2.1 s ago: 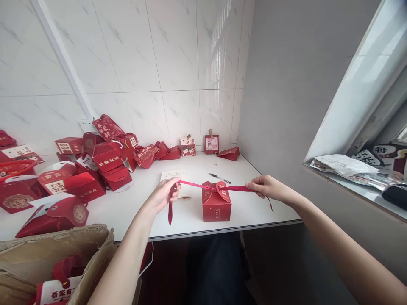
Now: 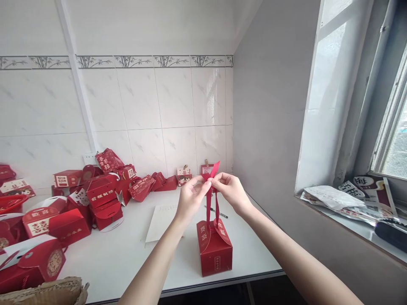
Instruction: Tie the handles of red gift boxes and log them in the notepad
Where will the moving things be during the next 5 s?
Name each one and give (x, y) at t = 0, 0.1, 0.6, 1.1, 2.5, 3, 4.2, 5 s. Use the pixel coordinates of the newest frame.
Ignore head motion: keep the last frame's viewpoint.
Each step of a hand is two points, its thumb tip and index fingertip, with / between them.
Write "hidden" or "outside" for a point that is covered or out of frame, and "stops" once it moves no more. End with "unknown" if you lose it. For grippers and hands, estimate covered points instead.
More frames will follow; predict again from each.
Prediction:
red ribbon: (211, 181) (210, 180) (208, 182) (208, 190) (212, 199) (215, 221) (217, 234) (217, 233)
left hand: (210, 182)/(211, 182) (209, 180)/(210, 182) (206, 177)/(207, 181) (207, 180)/(209, 183) (187, 199)/(188, 203) (174, 216)/(173, 222) (203, 235)/(202, 241) (202, 236)/(196, 248)
right hand: (208, 180)/(215, 186) (206, 181)/(215, 185) (211, 181)/(212, 184) (211, 199)/(214, 196) (236, 189)/(242, 182) (264, 211)/(268, 213) (227, 228)/(232, 237) (232, 229)/(240, 241)

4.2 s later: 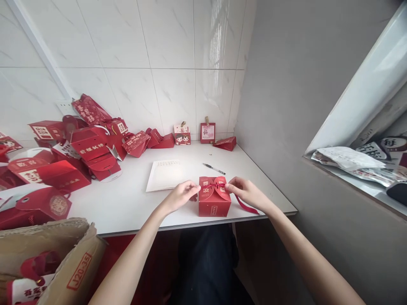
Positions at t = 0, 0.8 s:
right hand: (226, 182)/(228, 189) (231, 183)/(236, 193)

